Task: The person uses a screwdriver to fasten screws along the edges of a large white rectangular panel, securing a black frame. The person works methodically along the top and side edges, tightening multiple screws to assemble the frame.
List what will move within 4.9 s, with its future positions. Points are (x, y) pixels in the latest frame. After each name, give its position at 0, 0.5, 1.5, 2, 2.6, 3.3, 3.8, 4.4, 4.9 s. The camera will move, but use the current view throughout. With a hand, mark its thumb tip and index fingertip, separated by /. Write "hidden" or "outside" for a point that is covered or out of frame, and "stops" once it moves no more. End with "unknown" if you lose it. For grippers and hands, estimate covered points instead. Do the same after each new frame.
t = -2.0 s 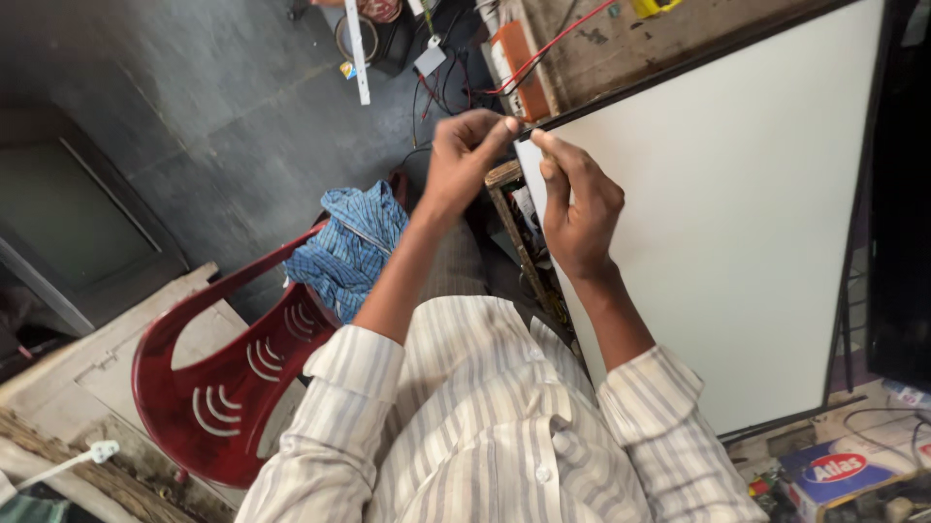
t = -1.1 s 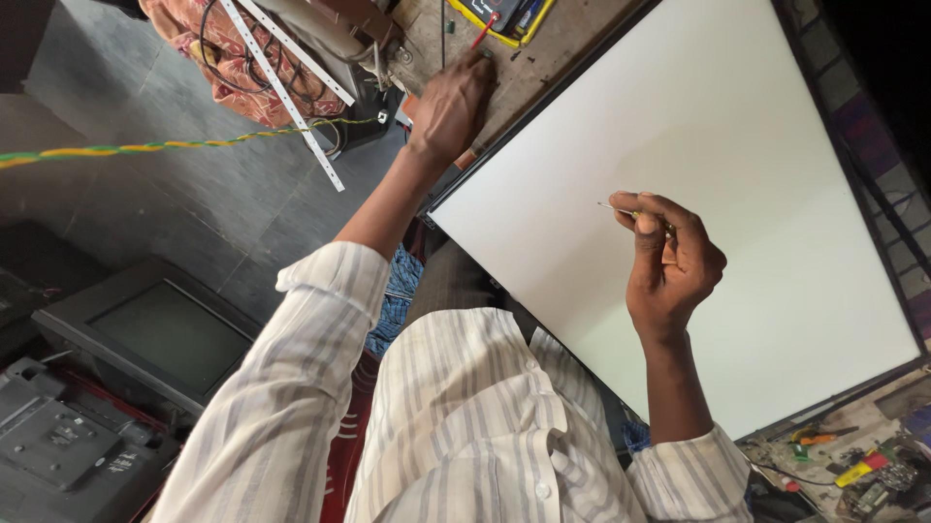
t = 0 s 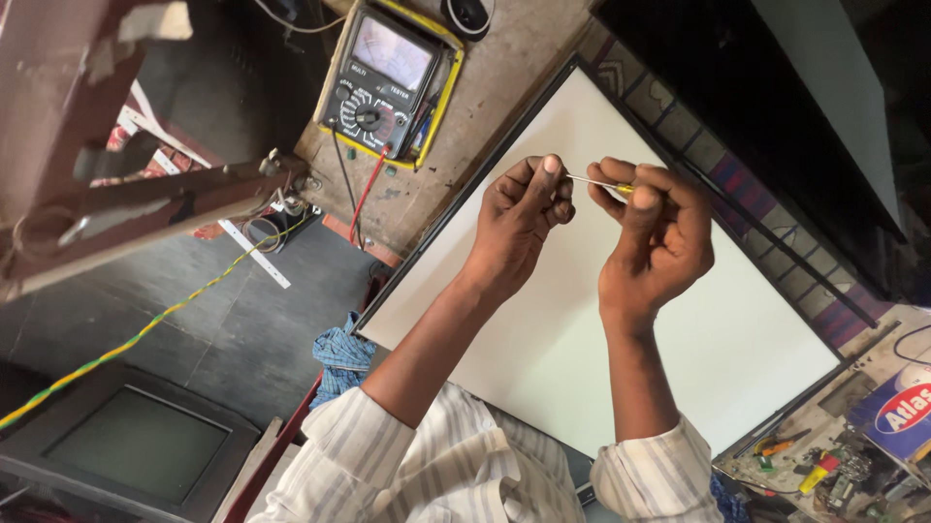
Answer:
small yellow-handled screwdriver: (620, 187) (650, 150) (665, 75) (625, 51) (595, 47) (587, 43) hidden hidden (619, 18)
tiny metal screw: (564, 176) (585, 136) (606, 59) (581, 36) hidden hidden hidden hidden hidden
left hand: (547, 161)/(558, 180) (567, 125)/(583, 137) (567, 73)/(555, 77) (565, 73)/(555, 68) (565, 70)/(556, 67) (560, 61)/(552, 67) unknown
right hand: (643, 186)/(639, 165) (647, 146)/(653, 127) (673, 69)/(675, 55) (622, 43)/(621, 28) (597, 41)/(595, 29) (601, 29)/(600, 6) unknown

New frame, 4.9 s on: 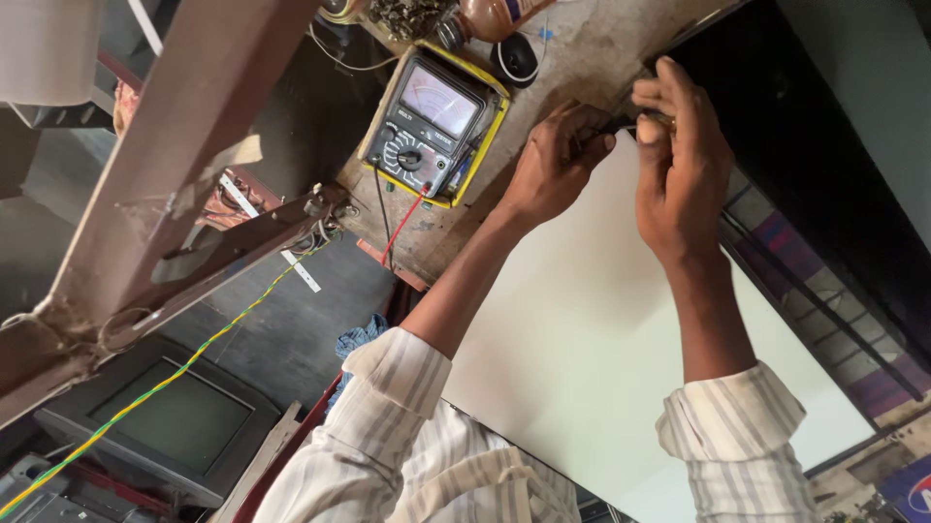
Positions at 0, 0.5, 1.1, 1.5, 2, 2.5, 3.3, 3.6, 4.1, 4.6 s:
small yellow-handled screwdriver: (658, 123) (672, 134) (665, 131) (662, 136) (656, 144) (668, 135) (667, 140) (662, 150) (652, 148) (666, 148)
left hand: (612, 139)/(607, 124) (615, 141)/(608, 125) (613, 141)/(606, 126) (614, 142)/(609, 127) (571, 188)/(572, 164) (562, 191)/(563, 172) (546, 204)/(553, 186) (534, 200)/(543, 183) (461, 200)/(485, 187) (441, 231)/(458, 223)
right hand: (648, 126)/(656, 92) (650, 124)/(685, 82) (657, 114)/(667, 88) (650, 118)/(648, 113) (653, 138)/(661, 97) (649, 124)/(649, 115) (648, 123)/(646, 118) (640, 135)/(642, 130) (634, 138)/(638, 114) (643, 126)/(647, 123)

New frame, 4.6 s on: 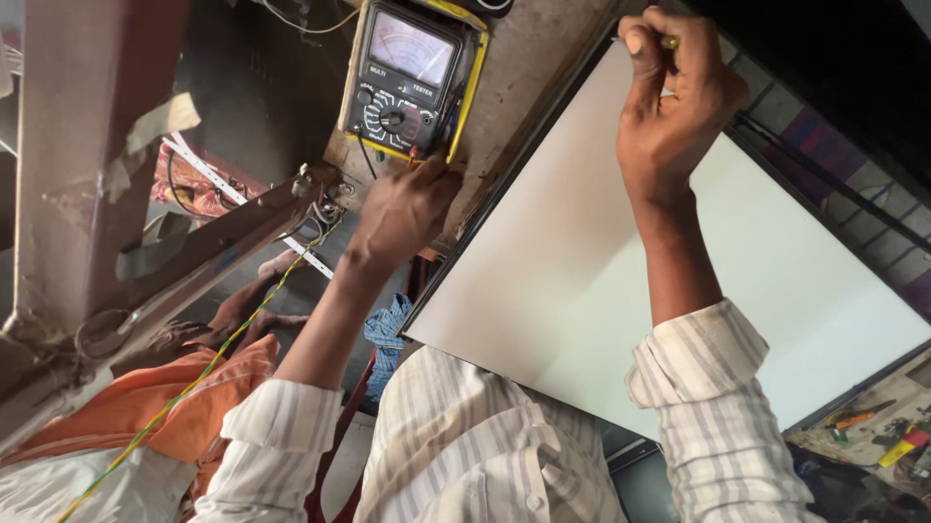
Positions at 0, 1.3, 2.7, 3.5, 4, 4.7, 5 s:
small yellow-handled screwdriver: (665, 44) (649, 323) (459, 299) (451, 273) (440, 269) (461, 264) (462, 290)
left hand: (442, 187)/(457, 176) (429, 264)/(431, 262) (430, 288)/(441, 300) (434, 272)/(431, 262) stops
right hand: (636, 23)/(641, 19) (634, 316)/(630, 303) (442, 304)/(448, 299) (447, 273)/(449, 266) (439, 273)/(441, 266) (448, 276)/(455, 266) (452, 288)/(455, 279)

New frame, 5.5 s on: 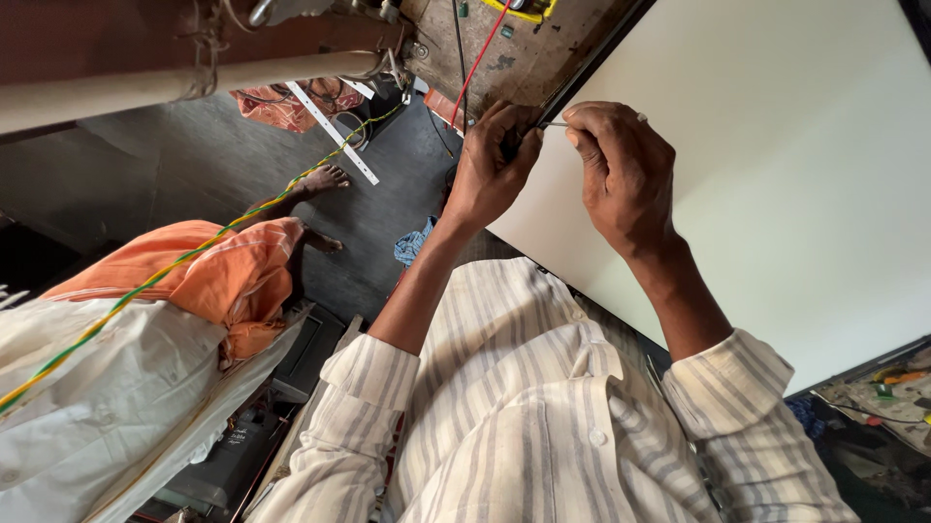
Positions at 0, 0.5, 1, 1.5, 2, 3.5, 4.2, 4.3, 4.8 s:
small yellow-handled screwdriver: (567, 126) (559, 130) (559, 129) (559, 128) (559, 127) (574, 135) (586, 129) (588, 128) (597, 123)
left hand: (538, 133)/(534, 126) (537, 133)/(534, 124) (538, 137)/(530, 127) (537, 136)/(527, 129) (542, 134)/(541, 119) (551, 136)/(554, 117) stops
right hand: (572, 124)/(576, 119) (567, 134)/(571, 132) (539, 138)/(547, 110) (559, 157)/(546, 99) (548, 142)/(564, 99) (558, 134)/(571, 110) (573, 138)/(557, 94) (584, 137)/(558, 100) (572, 119)/(581, 87)

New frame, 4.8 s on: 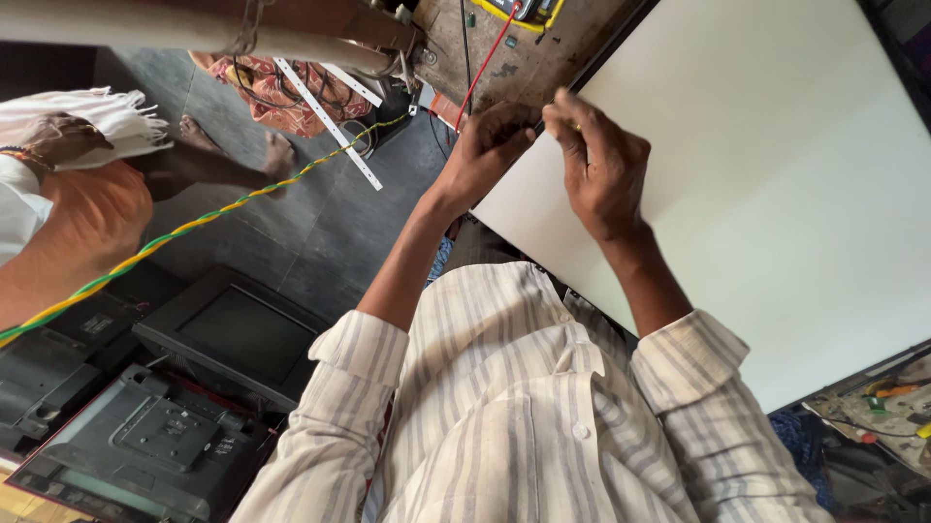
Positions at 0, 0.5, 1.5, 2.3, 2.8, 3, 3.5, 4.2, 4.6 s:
small yellow-handled screwdriver: (573, 125) (560, 132) hidden (548, 128) (661, 62) (683, 38) (730, 1) outside outside
right hand: (551, 121)/(558, 91) (547, 126)/(555, 116) (552, 131)/(556, 96) (553, 132)/(556, 104) (642, 57)/(653, 25) (665, 32)/outside outside outside outside

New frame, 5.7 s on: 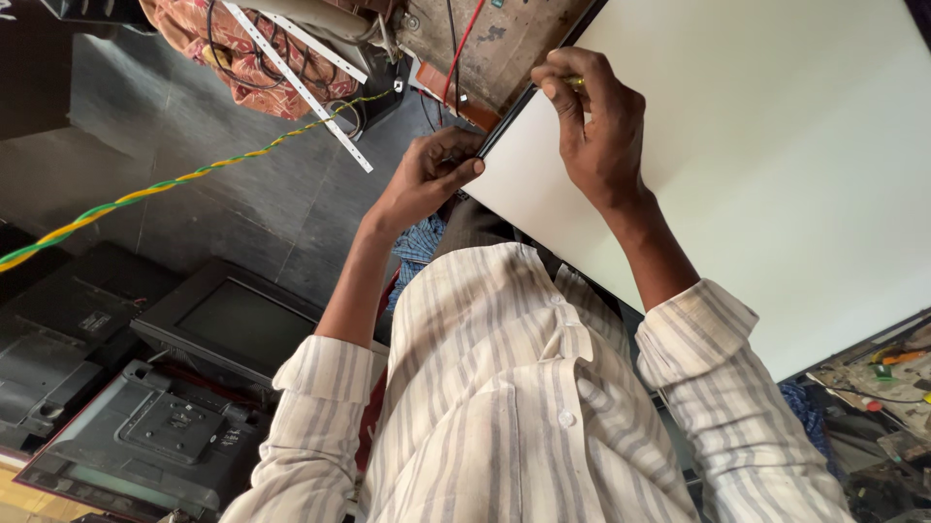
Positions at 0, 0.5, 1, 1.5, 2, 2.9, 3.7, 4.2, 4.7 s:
small yellow-handled screwdriver: (573, 83) (566, 88) (558, 95) (551, 86) (546, 89) (492, 136) hidden hidden hidden
left hand: (484, 164)/(485, 150) (484, 159)/(483, 145) (498, 139)/(489, 137) (496, 135)/(490, 134) (475, 156)/(475, 152) (498, 140)/(500, 126) (507, 113)/(510, 108) (499, 111)/(504, 98) (481, 129)/(485, 123)
right hand: (546, 78)/(553, 57) (540, 84)/(544, 63) (535, 88)/(540, 51) (533, 83)/(541, 73) (541, 86)/(541, 60) (492, 133)/(491, 120) (490, 126)/(487, 121) (487, 138)/(472, 125) (476, 147)/(468, 134)

